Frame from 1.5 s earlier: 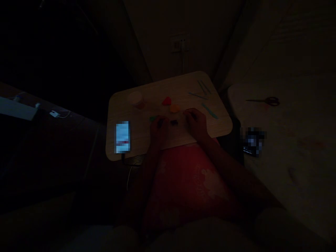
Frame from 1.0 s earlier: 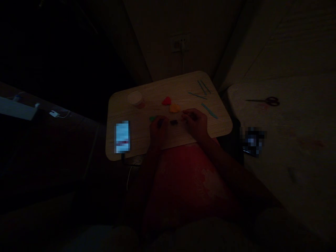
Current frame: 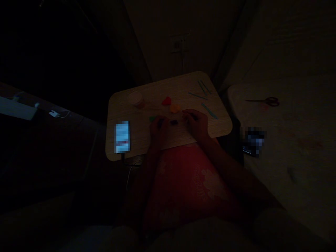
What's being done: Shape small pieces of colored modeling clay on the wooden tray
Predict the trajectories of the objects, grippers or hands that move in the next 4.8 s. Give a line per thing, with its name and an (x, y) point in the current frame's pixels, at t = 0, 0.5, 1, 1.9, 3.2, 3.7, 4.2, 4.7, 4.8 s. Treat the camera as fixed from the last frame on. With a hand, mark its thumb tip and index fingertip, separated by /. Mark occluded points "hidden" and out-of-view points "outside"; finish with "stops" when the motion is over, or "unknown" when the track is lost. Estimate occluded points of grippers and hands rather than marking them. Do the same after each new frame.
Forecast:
left hand: (168, 118)/(167, 121) (168, 121)/(168, 120) (174, 123)/(172, 118) (171, 123)/(172, 120) (176, 125)/(173, 123) (172, 122)/(168, 118) (172, 121)/(170, 119) (170, 119)/(168, 116) (171, 120)/(168, 117)
right hand: (185, 113)/(182, 113) (183, 115)/(184, 114) (183, 117)/(180, 115) (177, 121)/(176, 119) (176, 122)/(175, 121) (178, 120)/(176, 120) (177, 124)/(175, 122) (175, 127)/(173, 120) (174, 127)/(174, 118)

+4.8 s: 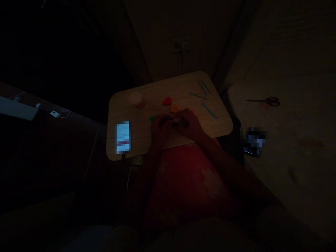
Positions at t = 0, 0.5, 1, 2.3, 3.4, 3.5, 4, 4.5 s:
left hand: (171, 120)/(168, 117) (175, 124)/(173, 120) (178, 125)/(175, 124) (171, 120)/(169, 119) stops
right hand: (174, 127)/(174, 118) (175, 126)/(172, 121) (177, 124)/(173, 124) (183, 116)/(182, 121) (182, 117)/(184, 118) (182, 116)/(182, 118) (186, 114)/(182, 111) (182, 116)/(182, 115)

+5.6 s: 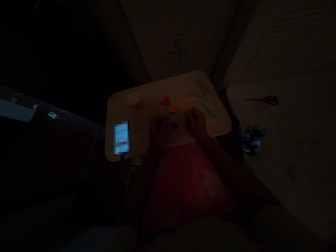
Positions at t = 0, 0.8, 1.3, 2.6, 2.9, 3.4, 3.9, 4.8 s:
right hand: (185, 111)/(189, 120) (185, 112)/(184, 118) (183, 113)/(186, 114) (182, 116)/(181, 113) (183, 114)/(182, 114) (189, 109)/(186, 119) (183, 115)/(181, 113) (183, 114)/(182, 110)

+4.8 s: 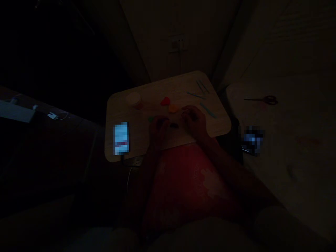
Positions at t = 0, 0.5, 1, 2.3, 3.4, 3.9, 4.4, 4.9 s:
left hand: (168, 119)/(167, 119) (169, 119)/(167, 120) (168, 119)/(167, 120) (171, 124)/(170, 123) (174, 125)/(170, 121) (174, 124)/(169, 120) (171, 122)/(169, 120) (169, 121)/(166, 117)
right hand: (183, 114)/(182, 110) (182, 115)/(182, 111) (183, 114)/(183, 115) (184, 113)/(181, 111) (176, 121)/(175, 121) (175, 124)/(174, 116) (174, 124)/(175, 119) (173, 127)/(175, 121)

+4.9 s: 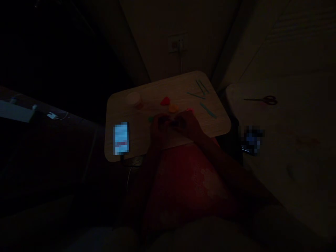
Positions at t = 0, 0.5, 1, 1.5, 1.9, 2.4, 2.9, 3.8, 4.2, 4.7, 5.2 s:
left hand: (169, 121)/(166, 117) (177, 125)/(174, 122) (179, 128)/(177, 121) (175, 124)/(175, 123) (168, 121)/(168, 119) stops
right hand: (173, 127)/(175, 121) (173, 124)/(176, 122) (173, 124)/(174, 126) (180, 117)/(179, 122) (183, 114)/(178, 115) (181, 116)/(179, 119) (185, 113)/(178, 110) (185, 112)/(187, 122) (185, 112)/(181, 114) (181, 117)/(179, 116) (186, 111)/(186, 118)

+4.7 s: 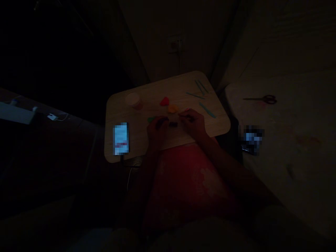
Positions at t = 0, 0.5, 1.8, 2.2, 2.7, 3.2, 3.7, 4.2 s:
right hand: (180, 117)/(179, 117) (185, 111)/(185, 118) (182, 115)/(181, 118) stops

